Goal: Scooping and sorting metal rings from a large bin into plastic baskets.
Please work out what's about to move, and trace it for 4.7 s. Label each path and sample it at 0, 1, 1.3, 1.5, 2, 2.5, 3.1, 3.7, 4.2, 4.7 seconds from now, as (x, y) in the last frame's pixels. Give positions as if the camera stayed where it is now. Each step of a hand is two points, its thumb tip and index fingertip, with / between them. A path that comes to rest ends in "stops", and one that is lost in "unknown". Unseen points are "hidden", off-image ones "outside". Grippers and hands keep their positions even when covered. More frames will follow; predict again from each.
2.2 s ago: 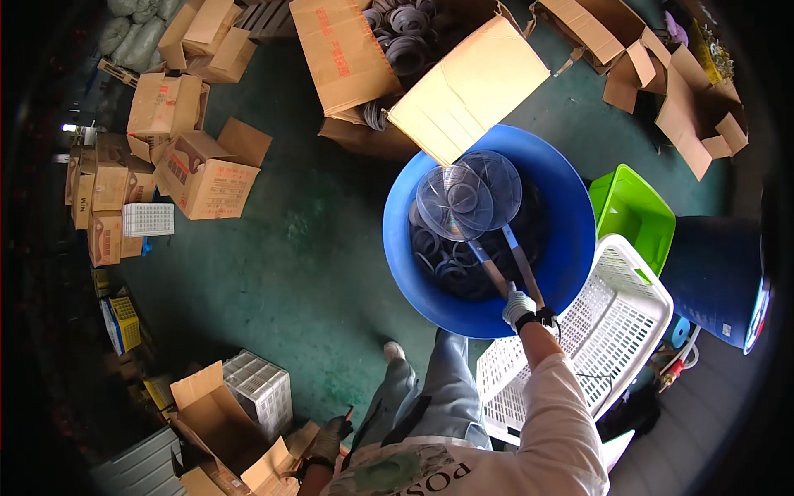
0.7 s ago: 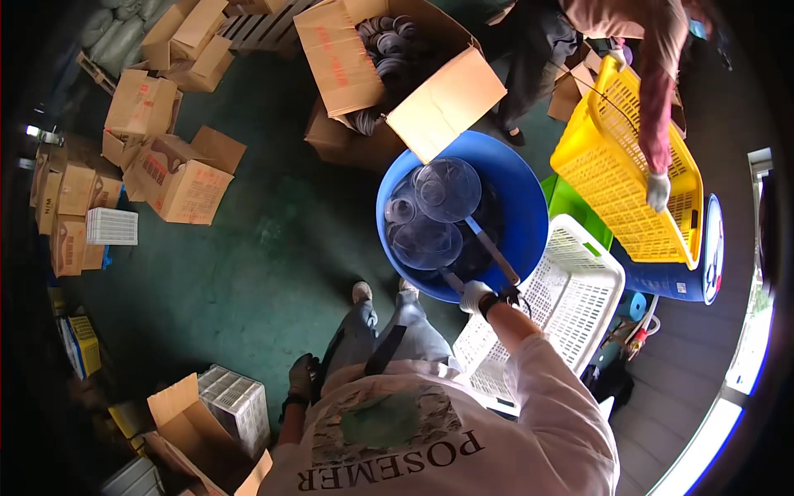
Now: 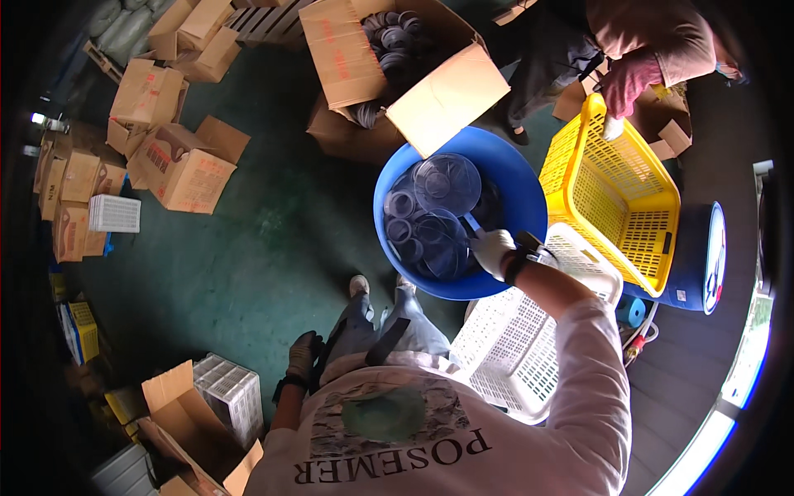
wire mesh skimmer with wooden handle: (452, 249) (418, 238) (433, 240) (452, 227) (457, 231) (445, 241) (455, 234) (451, 237) (437, 254) (431, 238)
left hand: (321, 338)/(319, 343) (307, 352)/(305, 359) (305, 356)/(309, 359) (307, 351)/(312, 354) (306, 338)/(305, 343) (306, 339)/(305, 346) (307, 337)/(307, 342) (302, 339)/(304, 342) (296, 335)/(298, 340) (373, 269)/(377, 272)
right hand: (482, 251)/(481, 249) (437, 243)/(438, 236) (480, 233)/(476, 228) (486, 251)/(481, 239) (499, 237)/(497, 231) (482, 251)/(483, 245) (500, 259)/(485, 246) (471, 307)/(468, 276) (453, 317)/(457, 292) (398, 271)/(405, 274)

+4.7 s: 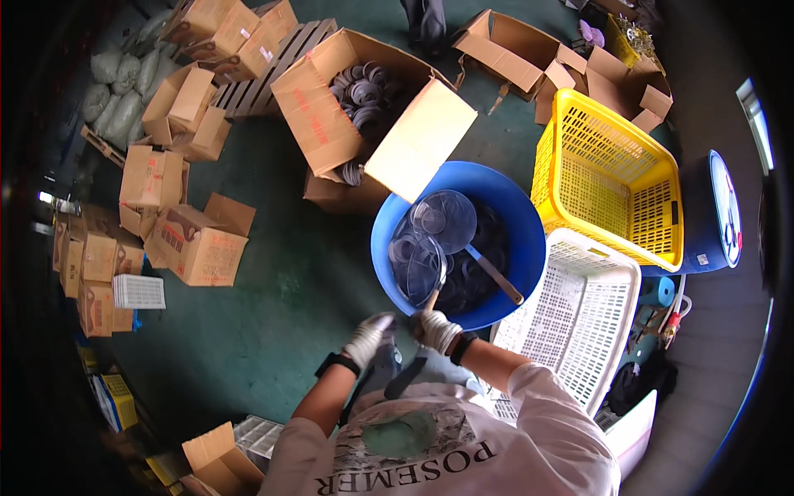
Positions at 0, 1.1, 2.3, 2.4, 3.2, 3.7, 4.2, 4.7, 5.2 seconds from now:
wire mesh skimmer with wooden handle: (435, 279) (420, 281) (381, 274) (380, 274) (381, 273) (380, 270) (387, 258) (423, 283) (437, 291)
wire mesh skimmer with wooden handle: (465, 244) (452, 243) (480, 260) (478, 264) (491, 263) (456, 209) stops
left hand: (385, 316)/(390, 319) (395, 346)/(396, 343) (357, 306)/(356, 308) (357, 306)/(356, 308) (361, 301)/(358, 305) (358, 301)/(357, 303) (370, 283)/(369, 289) (358, 301)/(350, 301) (261, 387)/(260, 381)
right hand: (410, 315)/(416, 317) (459, 298)/(461, 298) (463, 351)/(471, 346) (458, 351)/(467, 345) (473, 347)/(478, 345) (496, 281)/(486, 274) (383, 297)/(372, 304) (409, 309)/(407, 309) (423, 333)/(421, 334)

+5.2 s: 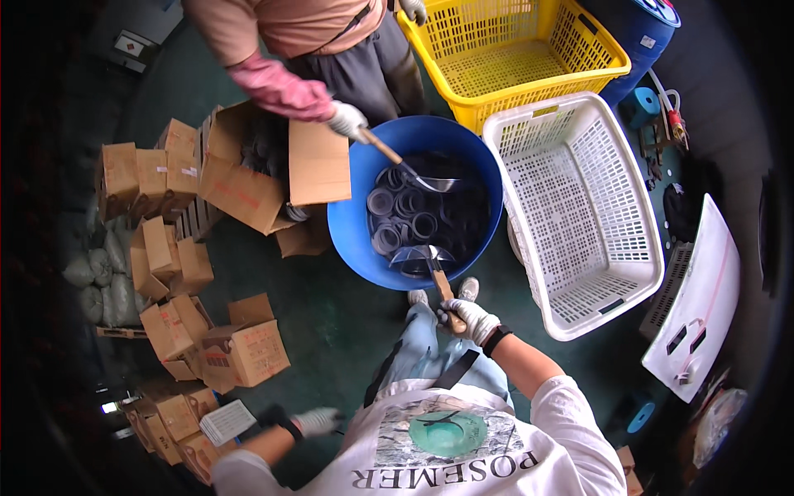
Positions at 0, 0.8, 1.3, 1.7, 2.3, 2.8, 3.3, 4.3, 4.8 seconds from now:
wire mesh skimmer with wooden handle: (431, 260) (444, 260) (405, 247) (373, 233) (370, 231) (373, 235) (380, 234) (398, 239) (406, 226)
left hand: (342, 426)/(342, 422) (294, 270)/(292, 254) (428, 268)/(436, 278) (416, 258)/(412, 260) (390, 265)/(380, 261) (394, 266)/(391, 269) (396, 261)/(393, 264) (408, 275)/(406, 277) (415, 262)/(412, 264)
right hand: (443, 304)/(442, 306) (453, 302)/(454, 302) (420, 310)/(422, 295) (433, 298)/(425, 280) (388, 283)/(388, 282) (392, 277)/(387, 278) (391, 269)/(388, 270) (402, 286)/(399, 288) (408, 276)/(404, 277)

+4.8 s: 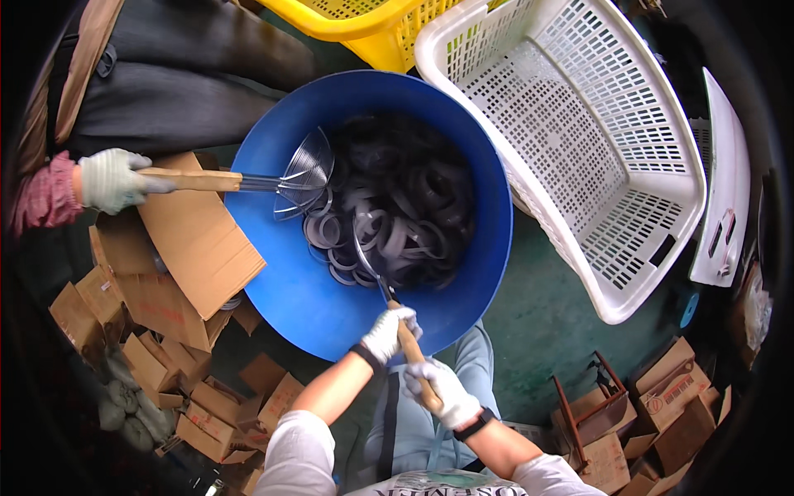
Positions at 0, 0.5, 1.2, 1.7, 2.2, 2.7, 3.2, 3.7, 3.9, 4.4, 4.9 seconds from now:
wire mesh skimmer with wooden handle: (377, 275) (377, 281) (377, 264) (393, 263) (406, 226) (390, 222) (371, 229) (386, 254) (382, 260) (376, 281) (400, 309)
scoopful of gray metal rings: hidden hidden hidden hidden (398, 182) (384, 172) (356, 169) (369, 187) (364, 192) (353, 214) (362, 244)
left hand: (411, 309)/(408, 313) (391, 321)/(393, 314) (393, 285)/(390, 290) (405, 291)/(401, 299) (424, 245)/(421, 254) (410, 249)/(407, 254) (397, 263)/(394, 268) (417, 297)/(413, 301) (415, 298)/(412, 301) (416, 318)/(414, 321) (447, 339)/(444, 341)
right hand: (412, 367)/(408, 366) (369, 380)/(371, 374) (364, 338)/(370, 334) (369, 363)/(381, 351) (393, 326)/(401, 313) (389, 332)/(397, 313) (387, 361)/(392, 339) (395, 384)/(402, 365) (392, 387)/(399, 368) (393, 409)/(401, 386) (437, 420)/(442, 397)

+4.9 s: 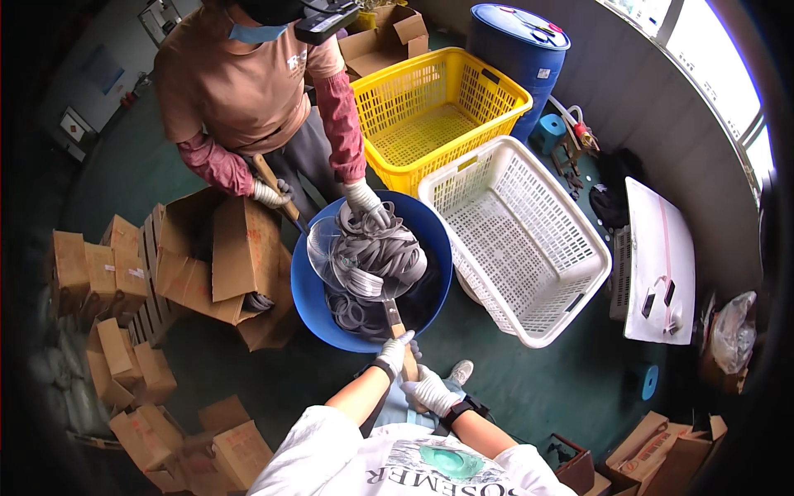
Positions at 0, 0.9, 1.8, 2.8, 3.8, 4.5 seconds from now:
wire mesh skimmer with wooden handle: (387, 299) (420, 310) (409, 299) (410, 302) (446, 272) (496, 231)
scoopful of gray metal rings: (375, 253) (373, 254) (368, 246) (375, 256) (408, 220) (493, 224)
left hand: (413, 333)/(411, 339) (459, 323)/(462, 332) (448, 309)/(452, 317) (447, 311)/(448, 320) (475, 294)/(475, 303) (505, 271)/(498, 273)
right hand: (404, 385)/(408, 373) (484, 376)/(487, 360) (490, 377)/(484, 345) (480, 380)/(484, 351) (499, 370)/(504, 338) (547, 309)/(531, 297)

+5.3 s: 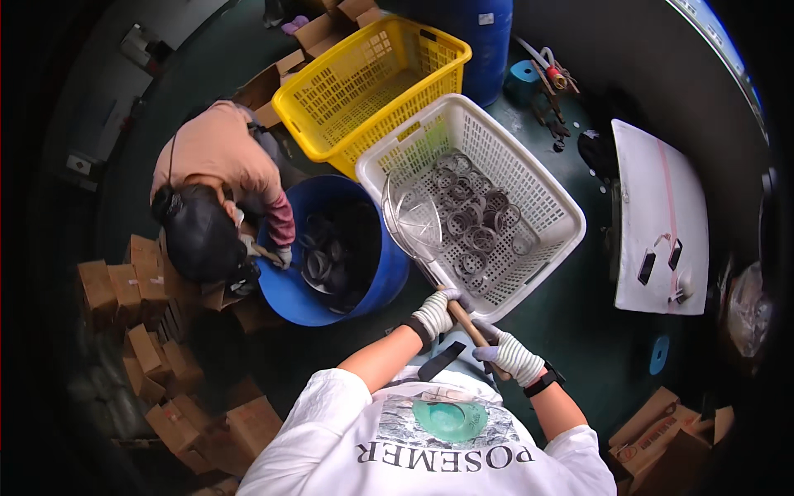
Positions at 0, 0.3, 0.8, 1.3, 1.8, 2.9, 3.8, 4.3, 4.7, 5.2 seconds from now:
wire mesh skimmer with wooden handle: (423, 254) (394, 293) (354, 320) (336, 315) (338, 311) (332, 316) (310, 290) (314, 266) (315, 267) (326, 276)
left hand: (458, 294)/(457, 294) (443, 324)/(447, 320) (406, 328)/(409, 327) (354, 318)/(354, 320) (356, 316)/(357, 318) (349, 324)/(350, 326) (320, 309)/(313, 299) (319, 288)/(314, 274) (325, 291)/(319, 279) (332, 307)/(325, 296)
right hand: (475, 353)/(472, 325) (451, 387)/(452, 355) (411, 384)/(408, 357) (403, 361)/(403, 344) (408, 365)/(410, 348) (404, 369)/(406, 353) (320, 328)/(331, 333) (298, 306)/(298, 309) (303, 304)/(302, 306) (309, 319)/(311, 321)

